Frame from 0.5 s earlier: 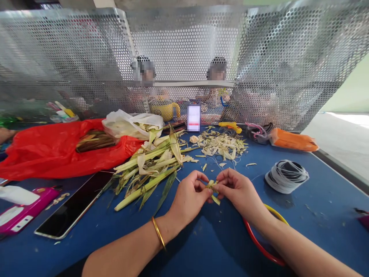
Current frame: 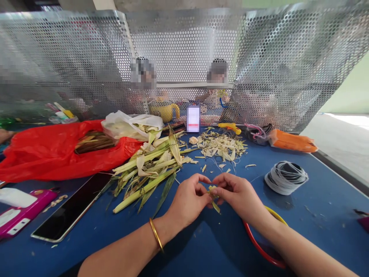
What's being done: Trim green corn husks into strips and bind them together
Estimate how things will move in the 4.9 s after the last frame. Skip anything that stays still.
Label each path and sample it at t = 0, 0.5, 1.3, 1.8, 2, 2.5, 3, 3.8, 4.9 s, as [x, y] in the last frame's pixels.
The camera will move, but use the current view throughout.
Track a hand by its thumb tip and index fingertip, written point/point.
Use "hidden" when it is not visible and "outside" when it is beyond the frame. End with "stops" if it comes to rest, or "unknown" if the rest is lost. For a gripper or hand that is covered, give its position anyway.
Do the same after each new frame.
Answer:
small cross of bound husk strips: [213, 194] [218, 204] [220, 205] [211, 190] [211, 190] [208, 183] [209, 181] [203, 177] [207, 181]
left hand: [214, 196]/[212, 185] [217, 206]/[218, 194] [232, 209]/[227, 220] [219, 191]/[215, 199] [219, 191]/[217, 201] [219, 186]/[214, 193] [218, 185]/[217, 185] [211, 177]/[209, 178] [215, 183]/[210, 183]
right hand: [212, 189]/[212, 186] [211, 189]/[216, 196] [211, 187]/[217, 195] [214, 180]/[220, 189] [218, 177]/[222, 186] [210, 205]/[203, 201] [215, 195]/[209, 196] [212, 191]/[208, 183] [217, 184]/[221, 197]

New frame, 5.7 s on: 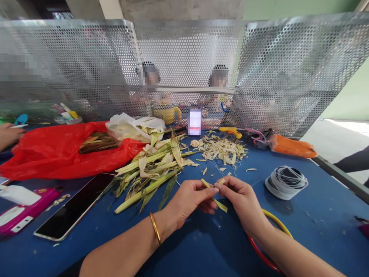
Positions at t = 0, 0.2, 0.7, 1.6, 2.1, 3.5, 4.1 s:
small cross of bound husk strips: [213, 192] [213, 193] [216, 206] [212, 195] [214, 197] [207, 180] [207, 185]
left hand: [221, 188]/[218, 194] [222, 190]/[218, 199] [220, 204]/[217, 213] [218, 189]/[214, 202] [221, 193]/[219, 204] [212, 182]/[211, 179] [216, 185]/[213, 187]
right hand: [215, 184]/[219, 192] [216, 184]/[221, 194] [212, 192]/[212, 196] [217, 181]/[216, 183] [217, 184]/[217, 184] [207, 197]/[215, 212] [212, 190]/[221, 205]

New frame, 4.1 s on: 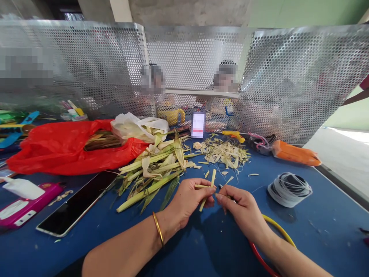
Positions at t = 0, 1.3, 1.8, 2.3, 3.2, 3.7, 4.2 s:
small cross of bound husk strips: [210, 189] [217, 208] [218, 208] [210, 187] [210, 182] [208, 185] [204, 179]
left hand: [219, 188]/[216, 191] [224, 205]/[218, 215] [226, 206]/[221, 212] [217, 187]/[213, 189] [212, 182]/[209, 182] [213, 184]/[208, 184] [172, 158]/[176, 157]
right hand: [215, 193]/[224, 209] [215, 194]/[215, 197] [218, 191]/[219, 197] [214, 193]/[218, 206] [210, 195]/[216, 207] [212, 198]/[221, 213] [208, 210]/[217, 217]

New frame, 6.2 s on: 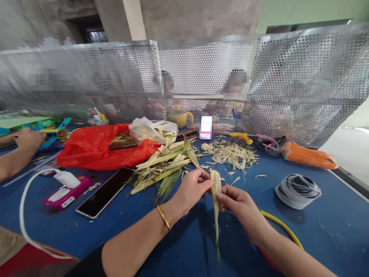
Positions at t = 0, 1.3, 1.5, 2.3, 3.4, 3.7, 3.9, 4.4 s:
wide pale green corn husk: [216, 192] [216, 193] [214, 191] [211, 180] [226, 214] [222, 220] stops
left hand: [214, 182]/[212, 183] [219, 187]/[216, 183] [215, 184]/[212, 184] [213, 179]/[211, 178] [227, 192]/[224, 192] [223, 189]/[221, 193] stops
right hand: [215, 192]/[219, 202] [213, 194]/[216, 201] [209, 204]/[214, 206] [215, 193]/[217, 203] [223, 186]/[227, 190] [220, 188]/[224, 193] stops

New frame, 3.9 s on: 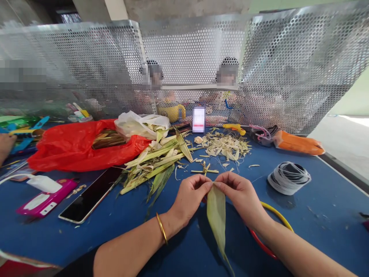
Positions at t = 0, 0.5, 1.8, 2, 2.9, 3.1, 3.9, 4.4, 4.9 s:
wide pale green corn husk: [216, 214] [216, 214] [216, 217] [217, 217] [216, 210] [216, 209] [213, 202] [215, 199] [214, 199]
left hand: [216, 183]/[214, 188] [216, 182]/[215, 188] [217, 186]/[215, 191] [217, 184]/[215, 190] [213, 180]/[212, 185] [212, 179]/[212, 184] [208, 176]/[207, 180] [215, 179]/[213, 184] [211, 177]/[209, 184]
right hand: [214, 181]/[217, 186] [214, 181]/[217, 187] [215, 182]/[219, 190] [215, 182]/[219, 189] [214, 181]/[216, 178] [212, 183]/[216, 189] [210, 185]/[211, 187] [213, 182]/[217, 189] [212, 183]/[215, 186]

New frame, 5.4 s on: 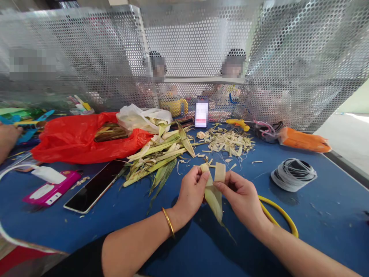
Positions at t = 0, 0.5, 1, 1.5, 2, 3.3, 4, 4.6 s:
wide pale green corn husk: [216, 189] [217, 183] [216, 178] [231, 166] [284, 150] [208, 164] [212, 165] [209, 159]
narrow torn corn husk strip: hidden hidden hidden [200, 167] [187, 154] hidden hidden hidden
left hand: [210, 172]/[209, 177] [215, 172]/[213, 180] [210, 169]/[208, 180] [206, 167]/[206, 178] [194, 157]/[191, 166] [209, 154]/[207, 160] [211, 155]/[212, 159] [209, 150]/[212, 156]
right hand: [215, 181]/[219, 188] [214, 180]/[217, 187] [210, 182]/[214, 187] [223, 180]/[221, 183] [271, 158]/[268, 161] [227, 175]/[224, 180] [223, 180]/[228, 192] [231, 175]/[233, 185]

